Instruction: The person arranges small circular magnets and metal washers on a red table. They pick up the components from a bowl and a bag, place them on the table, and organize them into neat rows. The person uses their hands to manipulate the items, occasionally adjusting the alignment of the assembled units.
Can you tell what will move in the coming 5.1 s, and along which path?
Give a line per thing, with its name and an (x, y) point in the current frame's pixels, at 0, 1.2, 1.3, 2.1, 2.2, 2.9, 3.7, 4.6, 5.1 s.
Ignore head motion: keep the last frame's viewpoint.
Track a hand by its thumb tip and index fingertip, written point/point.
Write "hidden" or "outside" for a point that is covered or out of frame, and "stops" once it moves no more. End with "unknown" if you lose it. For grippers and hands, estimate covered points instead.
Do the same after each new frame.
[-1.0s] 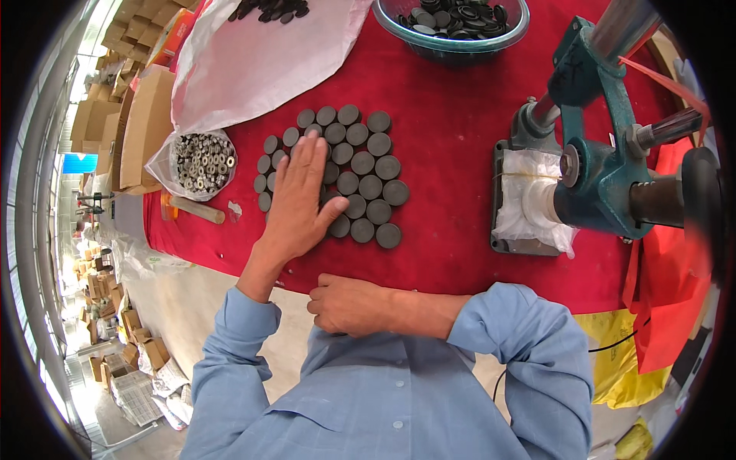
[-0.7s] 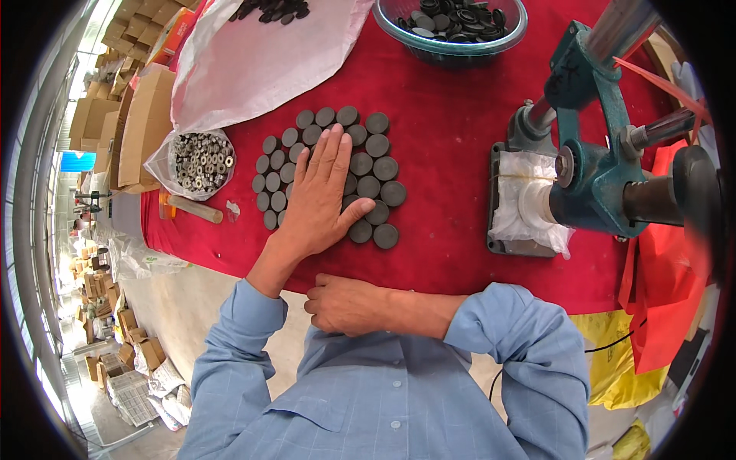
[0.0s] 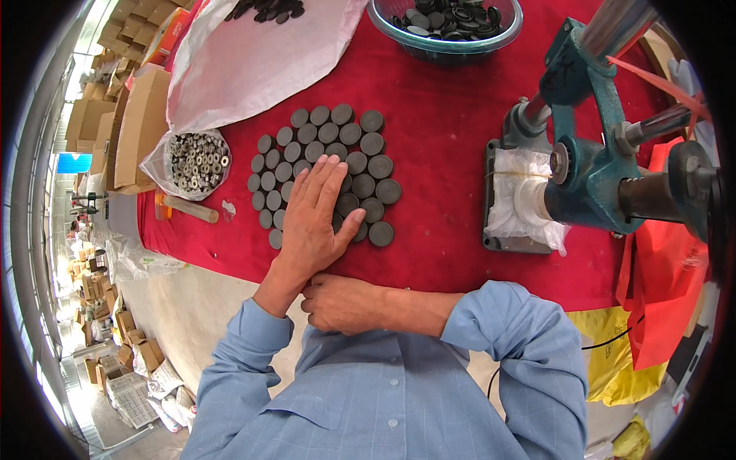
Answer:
left hand: (360, 210)/(342, 162) (361, 215)/(358, 171) (361, 216)/(359, 171) (371, 192)/(371, 145) (370, 192)/(370, 145) (267, 257)/(255, 234) (264, 241)/(259, 221) unknown
right hand: (329, 322)/(329, 318) (331, 318)/(330, 317) (332, 318)/(329, 317) (330, 320)/(327, 317) (330, 320)/(328, 316) (338, 298)/(320, 291) (431, 267)/(407, 234) (363, 236)/(350, 206) (378, 249)/(358, 226)

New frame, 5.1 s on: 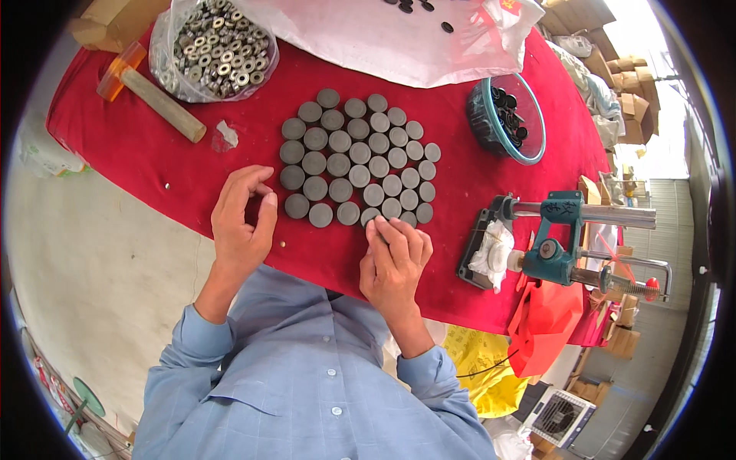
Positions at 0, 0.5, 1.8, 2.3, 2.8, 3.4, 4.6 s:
cluster of dark grey round magnets: (358, 160) (358, 160) (358, 160) (358, 160) (358, 158) (358, 143) (358, 143)
dark grey round magnet: (297, 206) (297, 206) (297, 206) (297, 206) (292, 196) (281, 179) (274, 190)
left hand: (265, 196)/(269, 171) (284, 188)/(288, 151) (285, 161)/(291, 121) (289, 149)/(300, 111) (312, 214)/(301, 121) (289, 202)/(272, 139) (278, 201)/(275, 175)
right hand: (371, 251)/(370, 224) (373, 248)/(377, 223) (379, 246)/(388, 221) (391, 245)/(424, 214) (354, 222)/(433, 181) (480, 276)/(490, 273) (497, 233)/(511, 231)

